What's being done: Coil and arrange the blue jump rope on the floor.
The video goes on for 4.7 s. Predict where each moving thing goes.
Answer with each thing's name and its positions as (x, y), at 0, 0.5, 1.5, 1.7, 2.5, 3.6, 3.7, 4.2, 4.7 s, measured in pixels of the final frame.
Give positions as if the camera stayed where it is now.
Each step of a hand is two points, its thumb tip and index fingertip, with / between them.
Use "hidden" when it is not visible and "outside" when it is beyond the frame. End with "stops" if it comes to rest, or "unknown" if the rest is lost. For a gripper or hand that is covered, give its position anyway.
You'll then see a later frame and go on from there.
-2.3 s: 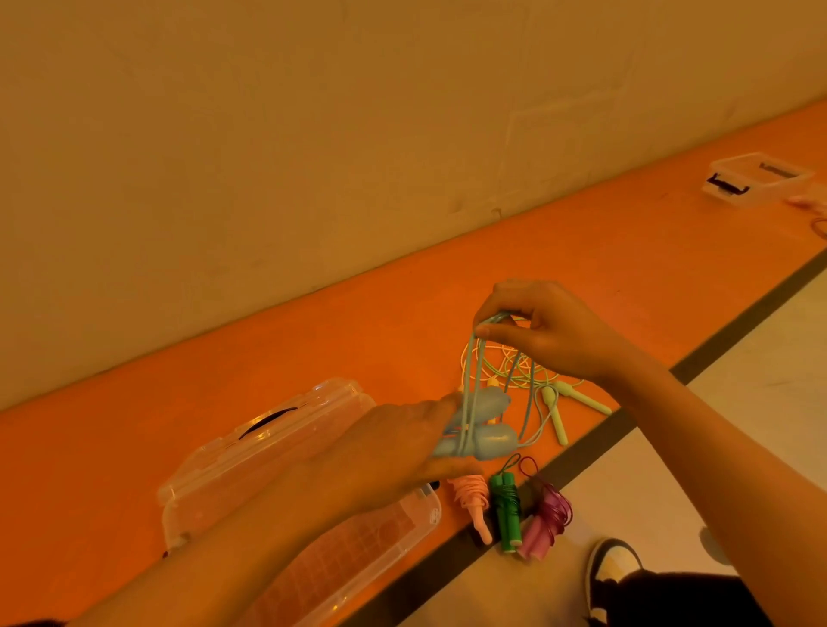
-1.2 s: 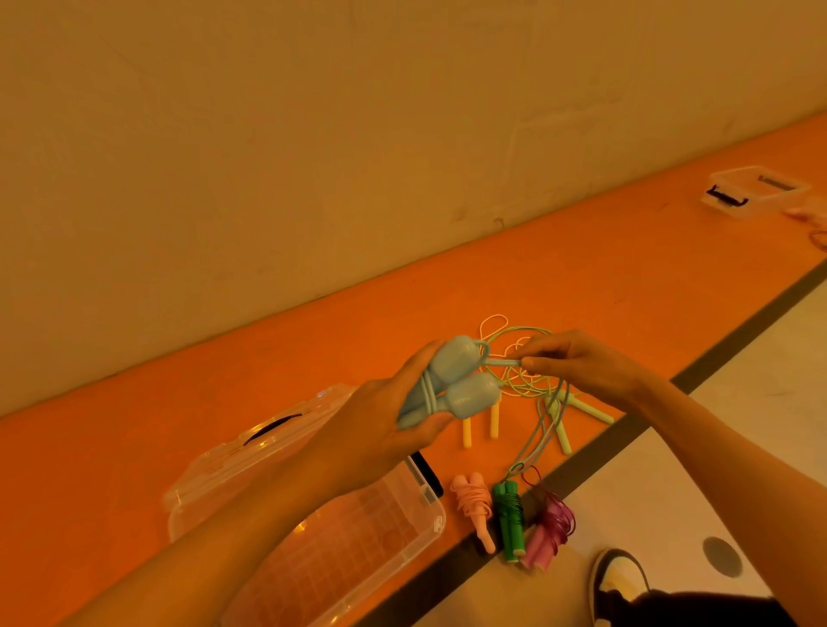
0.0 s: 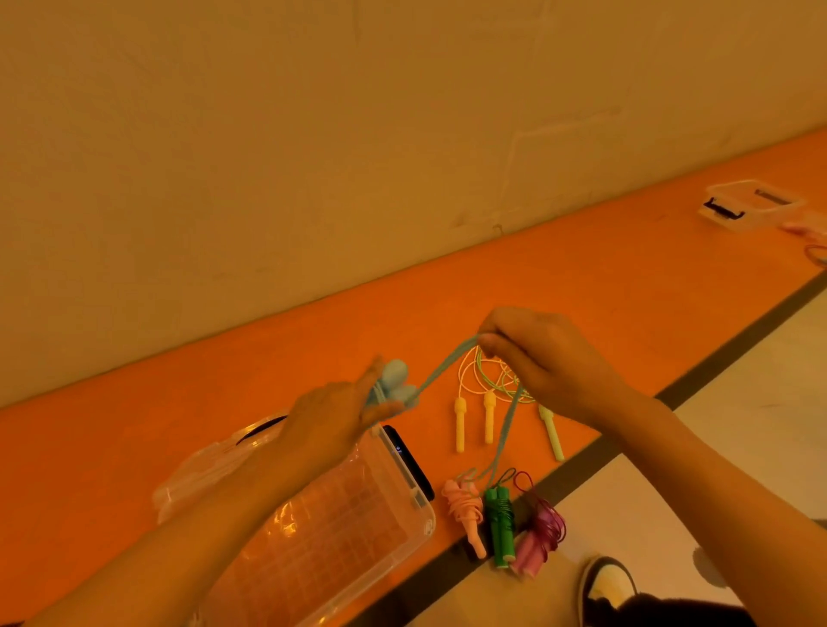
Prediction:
blue jump rope: (390, 388) (492, 472) (450, 437) (482, 482) (500, 486) (369, 343) (352, 338) (354, 371) (433, 440)
left hand: (400, 402)/(383, 345) (509, 499)/(498, 393) (455, 462)/(470, 381) (477, 505)/(501, 426) (497, 521)/(523, 425) (393, 360)/(367, 304) (378, 349)/(352, 300) (375, 372)/(364, 341) (449, 460)/(445, 391)
right hand: (481, 334)/(482, 349) (492, 302)/(504, 332) (548, 325)/(540, 334) (514, 312)/(509, 317) (460, 311)/(461, 314) (484, 416)/(465, 426) (475, 427)/(458, 434) (402, 474)/(417, 477) (435, 359)/(428, 350)

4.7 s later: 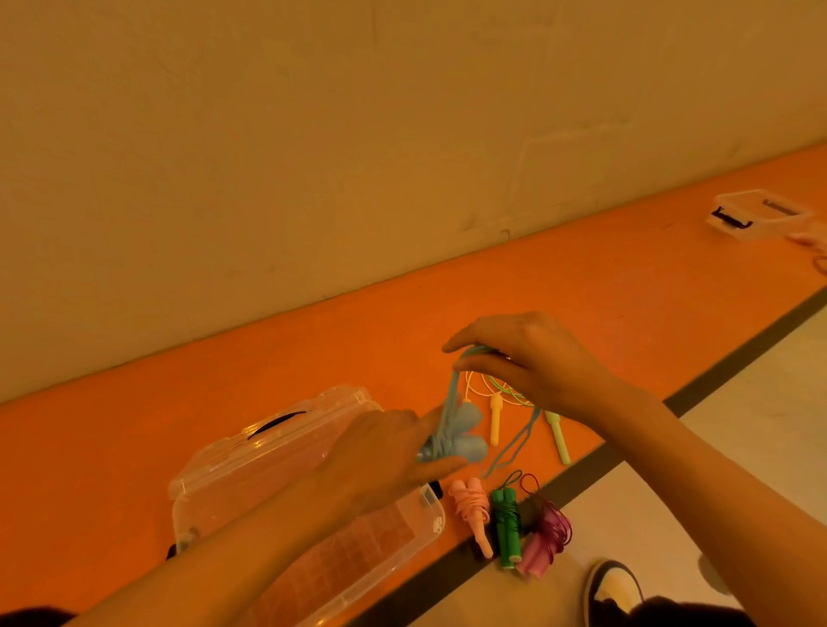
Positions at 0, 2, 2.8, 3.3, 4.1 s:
blue jump rope: (451, 436) (479, 491) (434, 432) (475, 466) (460, 455)
left hand: (466, 456)/(461, 389) (494, 516)/(528, 451) (442, 443)/(470, 381) (478, 482)/(513, 424) (460, 474)/(497, 419)
right hand: (457, 356)/(448, 348) (456, 370)/(466, 382) (526, 336)/(522, 344) (501, 367)/(500, 367) (538, 344)/(535, 361)

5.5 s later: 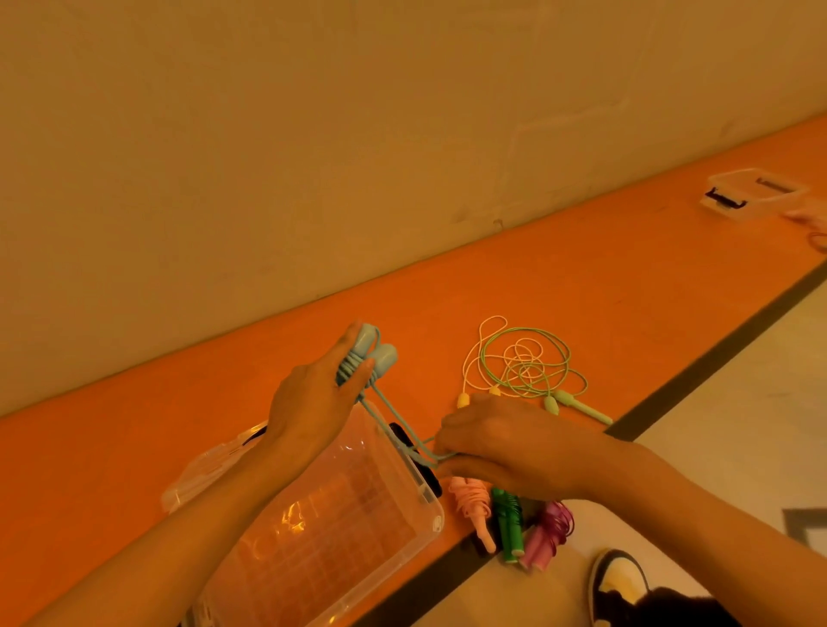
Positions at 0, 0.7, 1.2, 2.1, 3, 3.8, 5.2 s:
blue jump rope: (363, 359) (469, 430) (478, 431) (468, 424) (475, 444) (447, 437) (426, 366)
left hand: (370, 358)/(359, 315) (498, 470)/(498, 380) (495, 466)/(497, 366) (482, 454)/(488, 363) (488, 470)/(506, 383) (463, 459)/(477, 380) (445, 391)/(433, 307)
right hand: (434, 468)/(440, 460) (488, 304)/(499, 328) (469, 325)/(486, 350) (473, 343)/(493, 369) (509, 308)/(514, 316) (508, 290)/(507, 310) (481, 319)/(481, 342)

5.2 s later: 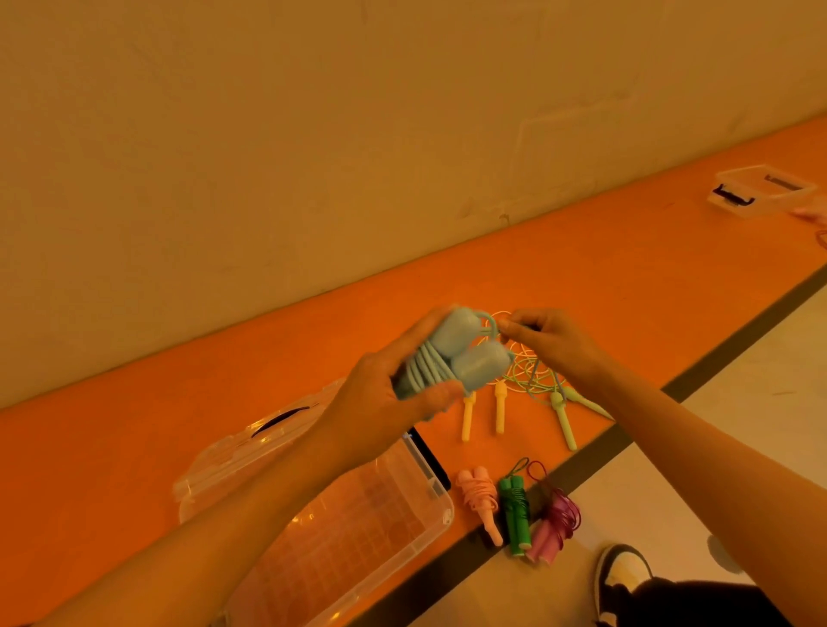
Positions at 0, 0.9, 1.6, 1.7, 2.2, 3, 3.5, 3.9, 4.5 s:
blue jump rope: (443, 359) (357, 350) (483, 435) (483, 431) (449, 407) (508, 496) (455, 418) (419, 365) (401, 369)
left hand: (466, 384)/(453, 300) (373, 353)/(355, 312) (499, 453)/(485, 390) (499, 452)/(484, 364) (471, 435)/(458, 367) (518, 524)/(531, 434) (472, 443)/(469, 382) (433, 375)/(418, 342) (418, 371)/(403, 352)
right hand: (497, 313)/(495, 337) (454, 428)/(447, 420) (476, 326)/(480, 334) (488, 328)/(502, 334) (548, 334)/(539, 357) (491, 346)/(490, 353) (532, 387)/(524, 396) (532, 409)/(527, 417) (480, 455)/(489, 456)

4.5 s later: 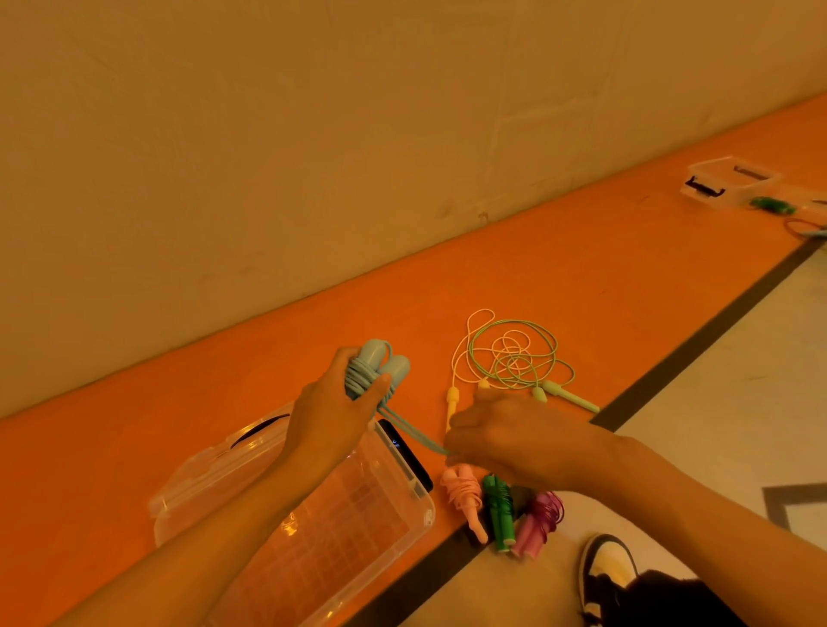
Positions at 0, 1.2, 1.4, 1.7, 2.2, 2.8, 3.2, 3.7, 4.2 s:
blue jump rope: (370, 374) (416, 401) (411, 390) (422, 409) (482, 468) (433, 420) (417, 399) (418, 398) (449, 447)
left hand: (388, 374)/(372, 356) (434, 414)/(421, 362) (429, 404)/(413, 353) (437, 427)/(426, 366) (495, 504)/(523, 422) (448, 456)/(440, 382) (427, 433)/(427, 361) (429, 428)/(424, 345) (449, 469)/(469, 389)
right hand: (448, 456)/(459, 456) (494, 386)/(487, 374) (499, 376)/(491, 364) (494, 321)/(489, 310) (438, 348)/(439, 344) (479, 341)/(469, 336) (457, 367)/(456, 363) (468, 351)/(462, 343) (476, 338)/(470, 334)

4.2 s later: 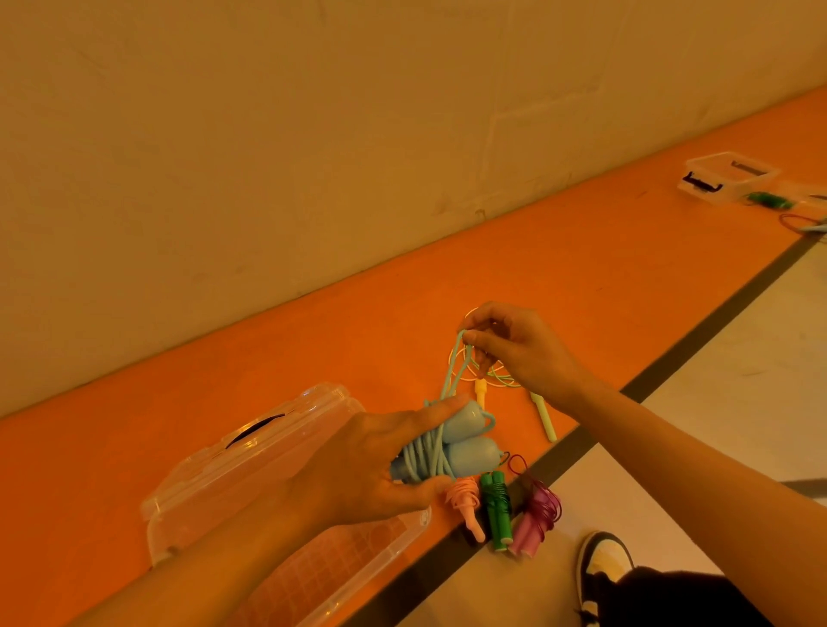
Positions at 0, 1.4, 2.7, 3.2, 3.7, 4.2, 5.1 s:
blue jump rope: (442, 447) (408, 400) (411, 396) (412, 400) (414, 404) (422, 390) (415, 396)
left hand: (442, 470)/(462, 389) (418, 428)/(413, 349) (422, 427)/(418, 345) (421, 428)/(419, 346) (428, 430)/(420, 356) (437, 414)/(424, 337) (426, 425)/(427, 347)
right hand: (470, 336)/(464, 333) (445, 378)/(439, 343) (452, 366)/(437, 354) (440, 388)/(436, 361) (443, 381)/(457, 338) (458, 367)/(473, 309) (492, 335)/(488, 285)

